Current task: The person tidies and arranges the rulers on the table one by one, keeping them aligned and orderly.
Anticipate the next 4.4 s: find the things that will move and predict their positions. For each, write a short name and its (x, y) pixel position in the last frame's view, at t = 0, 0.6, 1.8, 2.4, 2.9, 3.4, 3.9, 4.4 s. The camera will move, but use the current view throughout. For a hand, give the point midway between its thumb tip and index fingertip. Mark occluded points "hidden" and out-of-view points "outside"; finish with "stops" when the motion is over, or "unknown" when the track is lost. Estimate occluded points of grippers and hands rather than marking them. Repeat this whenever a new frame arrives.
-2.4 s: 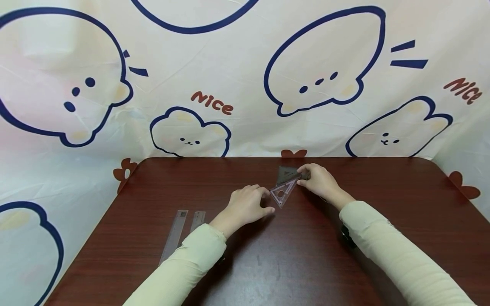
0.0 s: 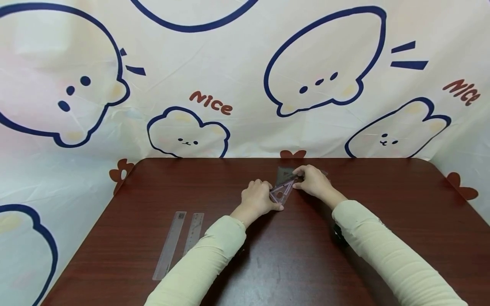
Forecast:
left hand: (273, 199) (272, 201) (271, 198) (271, 199) (270, 195) (268, 191) (265, 193) (261, 192)
right hand: (288, 180) (289, 179) (290, 184) (290, 184) (290, 183) (289, 183) (289, 187) (291, 190)

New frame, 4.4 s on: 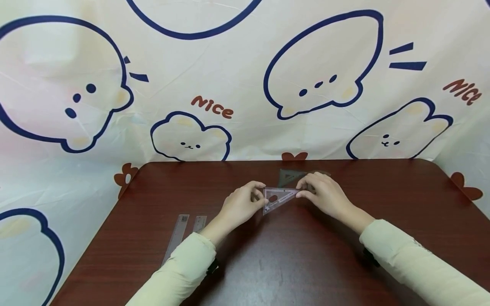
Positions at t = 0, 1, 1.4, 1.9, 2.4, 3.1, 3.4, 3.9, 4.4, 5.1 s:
clear purple set square: (276, 198) (266, 207) (259, 209) (249, 220) (240, 231) (231, 258) (228, 263) (224, 266) (223, 271) (223, 272)
left hand: (262, 194) (251, 201) (243, 206) (233, 215) (223, 228) (214, 258) (211, 263) (208, 265) stops
right hand: (292, 192) (284, 207) (277, 213) (268, 224) (259, 236) (253, 263) (250, 268) (248, 270) (247, 277) (247, 281)

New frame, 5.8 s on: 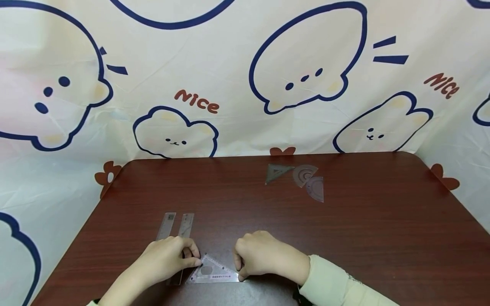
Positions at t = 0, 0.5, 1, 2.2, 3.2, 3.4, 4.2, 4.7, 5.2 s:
left hand: (195, 263) (203, 248) (213, 236) (234, 218) (249, 197) (251, 195) (258, 180) (262, 179) (263, 176)
right hand: (236, 278) (238, 263) (240, 246) (270, 207) (283, 181) (282, 178) (281, 170) (279, 169) (276, 171)

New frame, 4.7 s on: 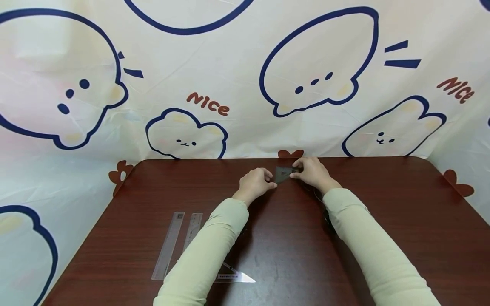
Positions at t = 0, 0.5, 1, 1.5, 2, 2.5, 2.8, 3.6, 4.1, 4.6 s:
gray-green set square: (283, 174) (283, 174) (282, 174) (281, 174) (280, 173) (277, 172) (278, 173) (284, 174) (288, 177) (291, 181)
right hand: (287, 171) (284, 173) (283, 174) (283, 175) (281, 171) (279, 171) (280, 172) (287, 174) (292, 177) (296, 182)

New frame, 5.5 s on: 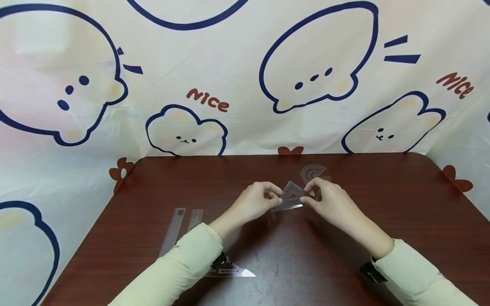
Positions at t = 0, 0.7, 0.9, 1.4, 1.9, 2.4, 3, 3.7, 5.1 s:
gray-green set square: (291, 196) (288, 214) (284, 222) (282, 240) (284, 252) (283, 257) (284, 261) stops
left hand: (278, 198) (273, 215) (271, 224) (267, 240) (269, 252) (267, 257) (267, 260) (267, 260) (274, 230)
right hand: (299, 196) (294, 213) (291, 220) (288, 237) (290, 250) (288, 255) (290, 261) (290, 261) (294, 244)

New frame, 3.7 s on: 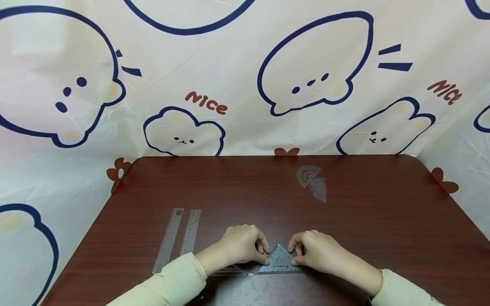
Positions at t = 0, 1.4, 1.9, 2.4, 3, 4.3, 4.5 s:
left hand: (264, 260) (270, 231) (272, 216) (280, 207) (291, 203) (301, 196) (301, 196)
right hand: (286, 260) (290, 243) (294, 231) (302, 214) (310, 200) (318, 183) (316, 184)

